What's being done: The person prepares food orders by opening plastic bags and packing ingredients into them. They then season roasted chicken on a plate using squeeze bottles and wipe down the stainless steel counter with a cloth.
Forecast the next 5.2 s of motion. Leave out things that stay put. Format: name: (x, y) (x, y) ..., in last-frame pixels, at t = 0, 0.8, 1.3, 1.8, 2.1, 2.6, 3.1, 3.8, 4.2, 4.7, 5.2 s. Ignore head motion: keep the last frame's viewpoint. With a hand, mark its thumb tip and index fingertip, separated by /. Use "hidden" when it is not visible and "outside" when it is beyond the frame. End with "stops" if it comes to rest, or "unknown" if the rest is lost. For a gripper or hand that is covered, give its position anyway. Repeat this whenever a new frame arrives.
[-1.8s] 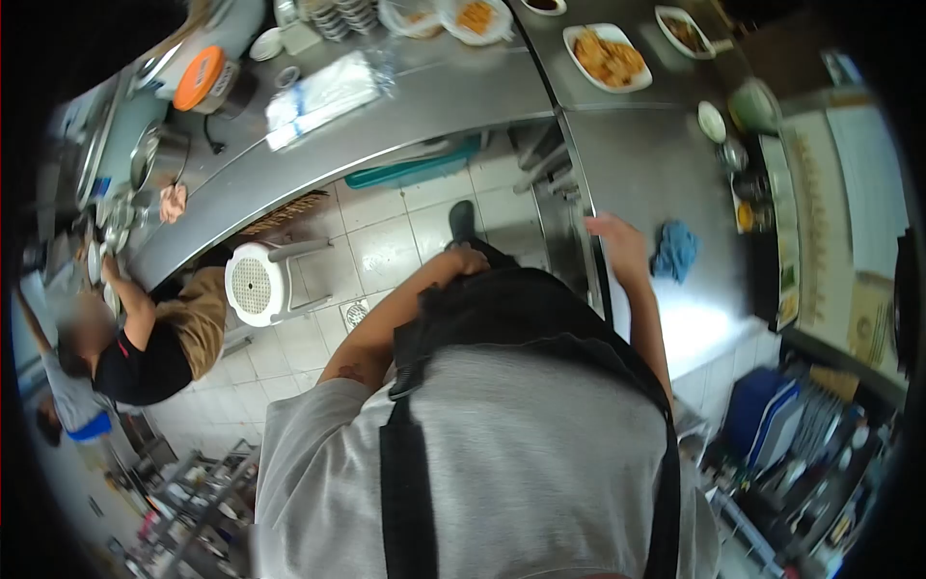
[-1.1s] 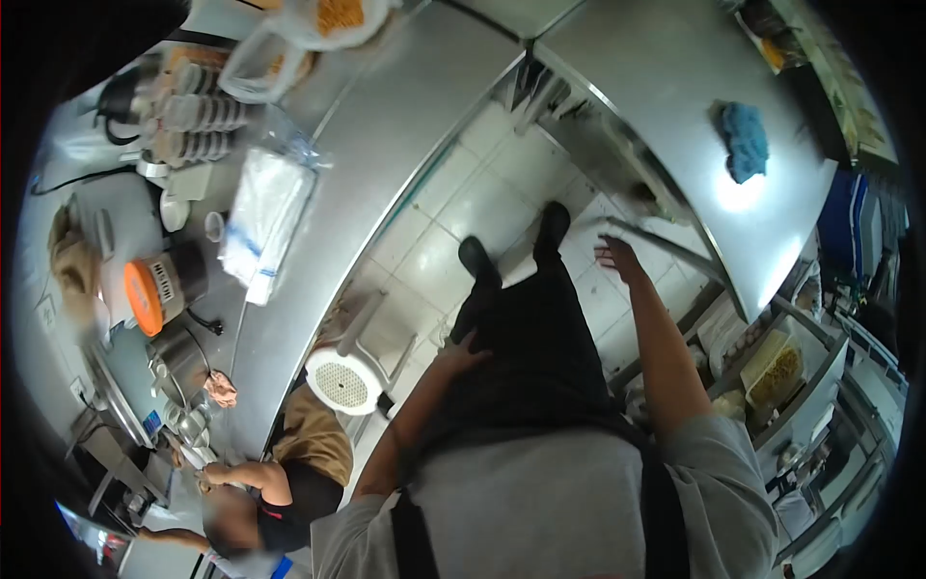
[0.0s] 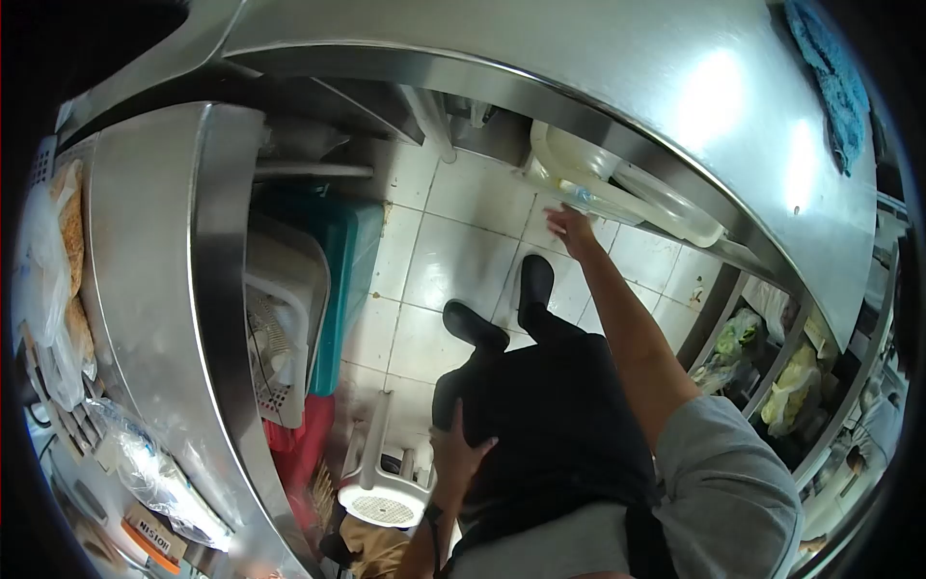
clear plastic drawer: (576, 193) (582, 189) (567, 169) (581, 217) (599, 181) (596, 170) (575, 198) (587, 208) (587, 208) (587, 208) (574, 200)
clear bag of wooden clothespins: hidden hidden hidden hidden hidden hidden hidden hidden (550, 188) (527, 213) (484, 197)
bunch of white and yellow plastic packets: hidden hidden hidden hidden hidden (578, 134) (578, 134) (571, 179) (586, 188) (595, 188) (554, 183)
left hand: (493, 440)/(457, 401) (544, 220)/(553, 180) (548, 199)/(552, 184) (564, 213)/(568, 182) (564, 165)/(581, 132) (573, 166)/(581, 163) (558, 247)/(546, 207) (551, 162)/(562, 185) (553, 220)/(543, 180) (509, 225)/(515, 202) (468, 202)/(494, 194)
right hand: (554, 209)/(551, 202) (597, 200)/(613, 184) (574, 178)/(590, 162) (592, 221)/(601, 193) (611, 171)/(617, 166) (624, 162)/(619, 151) (627, 171)/(625, 160) (554, 228)/(578, 194) (586, 221)/(598, 200) (598, 219)/(610, 199) (545, 249)/(555, 223)

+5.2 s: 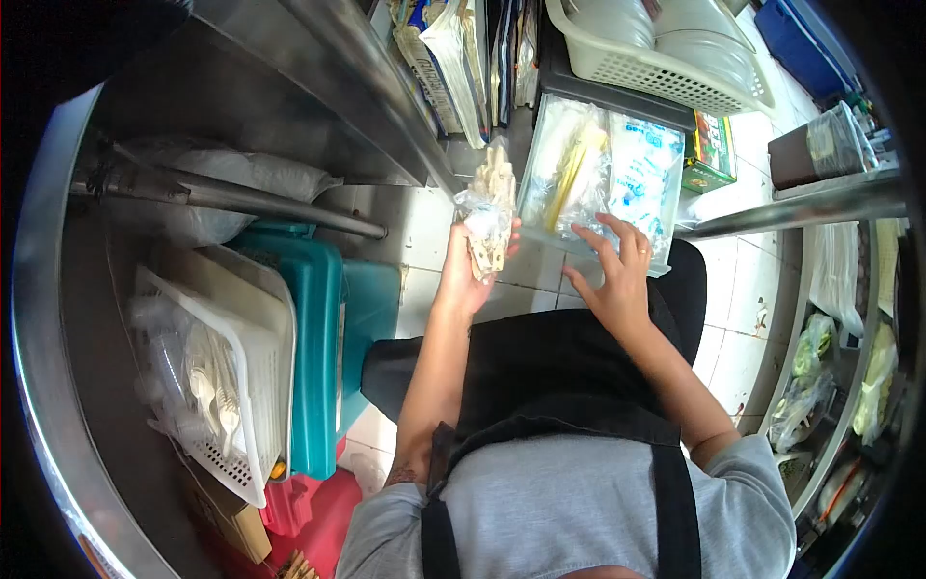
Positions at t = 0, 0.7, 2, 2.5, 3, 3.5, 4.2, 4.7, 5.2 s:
clear plastic drawer: (602, 182) (581, 104) hidden hidden hidden hidden hidden hidden hidden
clear bag of wooden clothespins: (489, 211) (533, 195) hidden hidden hidden (83, 271) (79, 249) (103, 239) (95, 215)
left hand: (469, 218)/(502, 208) (546, 202)/(529, 176) unknown
right hand: (580, 267)/(585, 223) (602, 109)/(615, 92) unknown

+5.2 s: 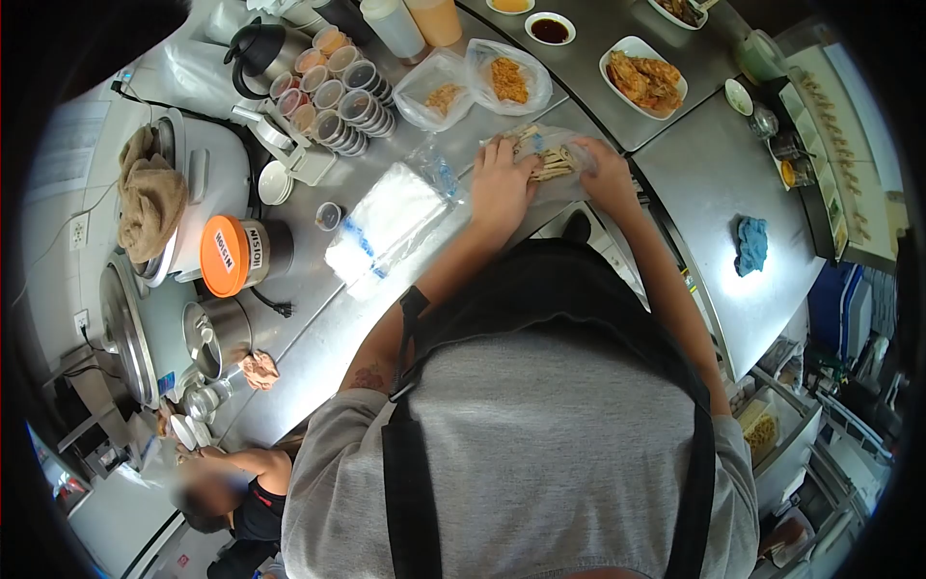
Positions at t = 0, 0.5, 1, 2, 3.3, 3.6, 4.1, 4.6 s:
clear bag of wooden clothespins: (550, 161) (544, 167) (544, 170) (555, 171) (535, 173) stops
wooden clothespin: hidden hidden hidden (639, 75) (653, 12) outside stops
white dish of fried chicken: (644, 78) (644, 78) (644, 78) (644, 78) (643, 56) (613, 6) outside outside
left hand: (533, 183)/(535, 166) (524, 191)/(528, 178) (522, 190)/(524, 168) (568, 151)/(566, 120) (606, 45)/(605, 51) outside/(575, 2) outside outside
right hand: (588, 170)/(574, 140) (573, 164)/(566, 152) (565, 171)/(563, 162) (668, 77)/(663, 67) (712, 106)/(705, 99) (698, 107)/(693, 102) (622, 51)/(609, 41) (713, 280)/(709, 277)

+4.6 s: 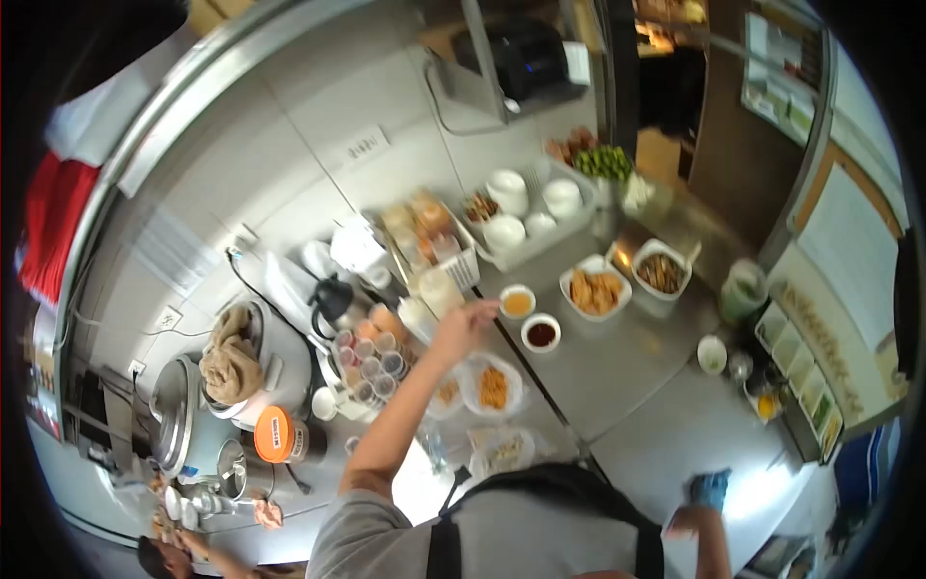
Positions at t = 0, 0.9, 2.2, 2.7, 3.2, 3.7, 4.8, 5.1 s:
clear bag of wooden clothespins: (501, 450) (501, 450) (517, 443) (521, 445) (501, 442) (396, 433) (369, 430) (364, 428)
left hand: (480, 318)/(493, 305) (531, 430)/(526, 423) (512, 450)/(503, 428) (498, 449)/(500, 451) (451, 456)/(453, 444) (366, 431)/(364, 422) (369, 452)/(345, 410) (377, 441)/(380, 432)
right hand: (673, 530)/(671, 526) (605, 463)/(614, 468) (529, 455)/(534, 434) (536, 440)/(530, 417) (545, 432)/(536, 421) (410, 438)/(403, 423) (501, 471)/(491, 471) (497, 482)/(489, 480)

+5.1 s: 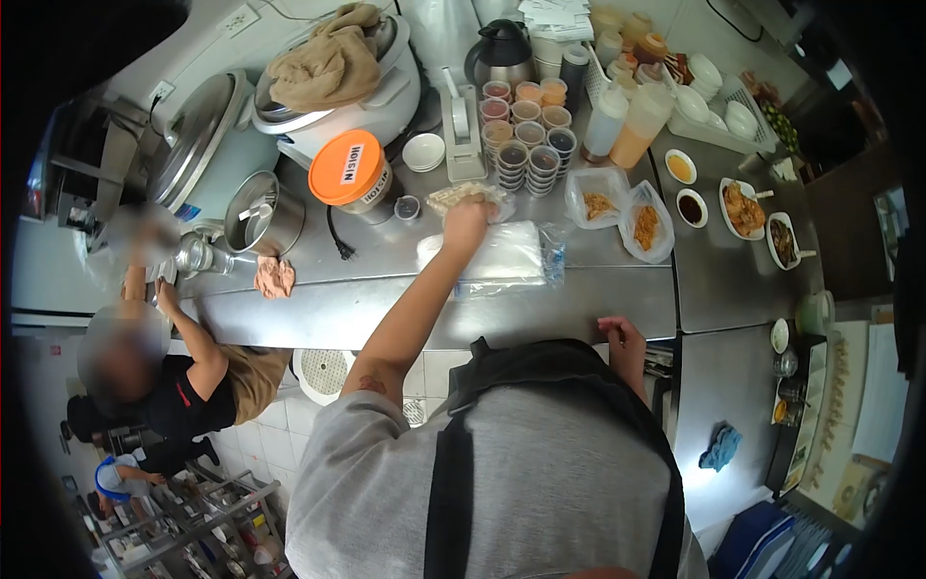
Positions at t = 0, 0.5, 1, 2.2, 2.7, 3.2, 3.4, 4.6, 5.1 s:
blue cloth: (719, 447) (719, 447) (719, 447) (725, 406) stops
pink cloth: (275, 276) (275, 276) (275, 276) (275, 276) (275, 276) (272, 266) (287, 259) (351, 386) (351, 321)
left hand: (485, 220)/(493, 211) (548, 297)/(564, 258) (541, 415)/(540, 415) (548, 406)/(541, 407) (471, 382)/(466, 379) (279, 264)/(274, 262) (301, 262)/(295, 258) (365, 388)/(359, 379) (461, 264)/(428, 238)
right hand: (611, 327)/(603, 321) (593, 390)/(595, 393) (590, 451)/(589, 453) (730, 392)/(739, 390) (615, 372)/(612, 363) (743, 392)/(750, 377) (749, 389)/(752, 377) (670, 336)/(668, 315) (546, 286)/(554, 252)

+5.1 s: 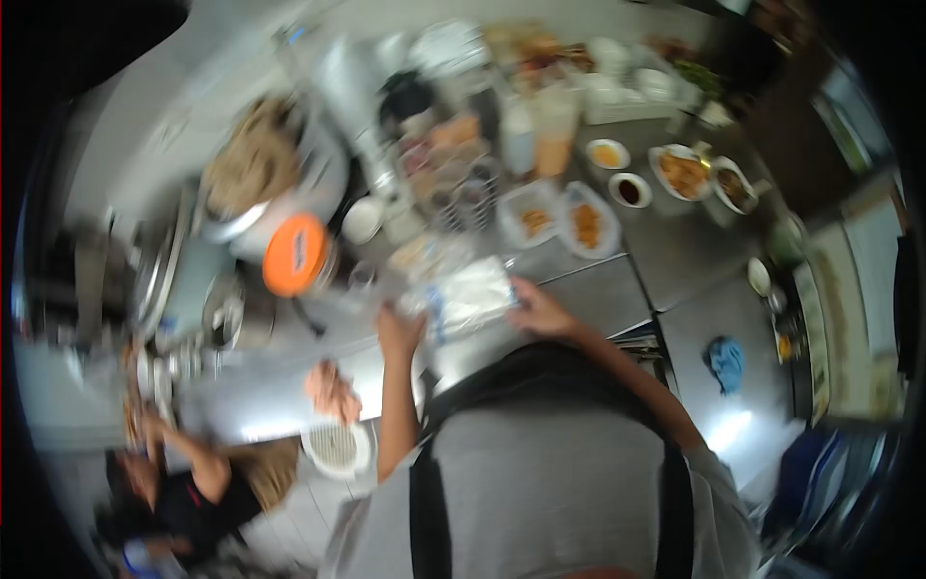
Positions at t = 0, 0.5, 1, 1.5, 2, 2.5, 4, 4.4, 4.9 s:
pack of plastic bags with blue print: (463, 297) (420, 334) (420, 328) (427, 326) (427, 326) (427, 326) (413, 324) (420, 318) (448, 320)
left hand: (424, 315)/(388, 299) (390, 335)/(376, 323) (496, 319)/(480, 286) (549, 325)/(530, 334) (561, 312)/(563, 301) (519, 326)/(506, 323) (467, 311)/(458, 315) (496, 307)/(492, 296) (548, 282)/(553, 269)
right hand: (506, 313)/(507, 279) (481, 341)/(466, 308) (519, 329)/(508, 316) (556, 332)/(557, 336) (580, 331)/(565, 329) (601, 312)/(589, 308) (584, 304)/(573, 301) (492, 311)/(484, 287) (639, 273)/(648, 297)

